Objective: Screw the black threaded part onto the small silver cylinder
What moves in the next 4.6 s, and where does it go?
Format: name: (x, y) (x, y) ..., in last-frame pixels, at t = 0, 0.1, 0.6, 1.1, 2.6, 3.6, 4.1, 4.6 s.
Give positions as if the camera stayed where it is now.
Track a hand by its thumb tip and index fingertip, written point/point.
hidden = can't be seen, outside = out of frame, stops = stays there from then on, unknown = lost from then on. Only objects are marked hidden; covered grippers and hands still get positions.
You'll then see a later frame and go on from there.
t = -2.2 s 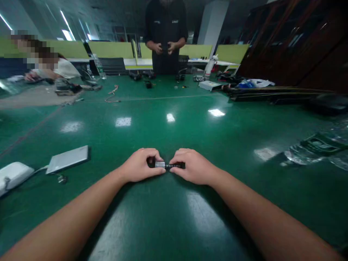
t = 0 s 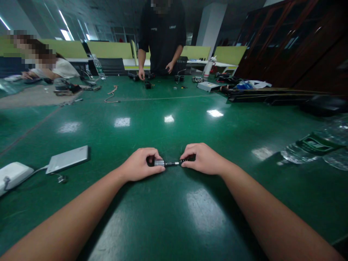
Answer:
right hand: (182, 164)/(180, 162) (181, 166)/(178, 163) (173, 168)/(165, 159) (168, 168)/(166, 165) (172, 169)/(170, 167) (178, 168)/(176, 166) (184, 166)/(181, 165) (178, 167)/(172, 162)

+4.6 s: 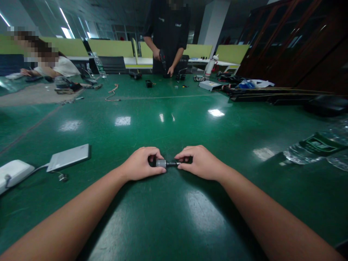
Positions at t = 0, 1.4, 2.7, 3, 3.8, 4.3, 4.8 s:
right hand: (179, 167)/(173, 161) (170, 169)/(168, 167) (175, 168)/(172, 166) (177, 168)/(173, 166) (182, 166)/(178, 164) stops

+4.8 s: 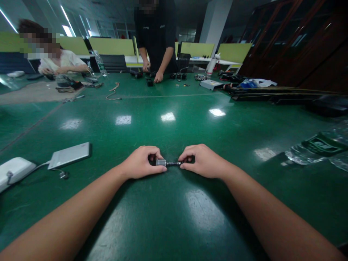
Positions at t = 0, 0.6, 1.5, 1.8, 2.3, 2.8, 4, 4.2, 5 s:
right hand: (182, 166)/(179, 164) (173, 169)/(169, 164) (170, 168)/(167, 165) (171, 168)/(169, 166) (174, 168)/(171, 165) (179, 166)/(177, 162) (184, 164)/(182, 162) (180, 166)/(171, 158) (173, 167)/(170, 165)

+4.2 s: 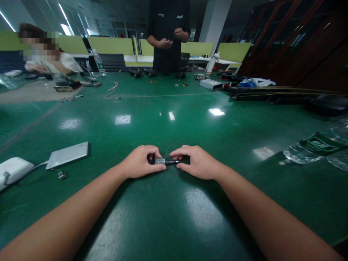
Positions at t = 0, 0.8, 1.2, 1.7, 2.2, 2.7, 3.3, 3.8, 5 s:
right hand: (179, 165)/(169, 158) (172, 167)/(169, 164) (168, 167)/(166, 164) (169, 167)/(167, 164) (170, 167)/(168, 165) (172, 167)/(169, 165) (175, 168)/(172, 165) (178, 167)/(176, 164) (178, 165)/(170, 158)

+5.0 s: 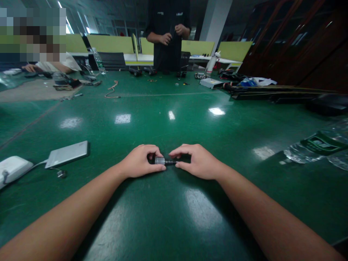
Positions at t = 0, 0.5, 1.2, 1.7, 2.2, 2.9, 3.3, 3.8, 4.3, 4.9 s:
right hand: (178, 164)/(170, 158) (172, 167)/(169, 162) (169, 167)/(168, 165) (169, 167)/(168, 165) (171, 166)/(170, 165) (175, 166)/(172, 164) (178, 165)/(175, 163) (181, 164)/(178, 162) (184, 164)/(182, 162) (175, 167)/(171, 163)

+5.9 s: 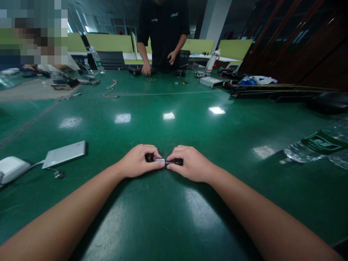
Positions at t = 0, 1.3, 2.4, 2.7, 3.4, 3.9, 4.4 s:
right hand: (168, 166)/(165, 164) (177, 166)/(174, 163) (180, 162)/(169, 155) (175, 167)/(171, 164) (169, 168)/(165, 165) (167, 167)/(164, 165) (170, 168)/(167, 165)

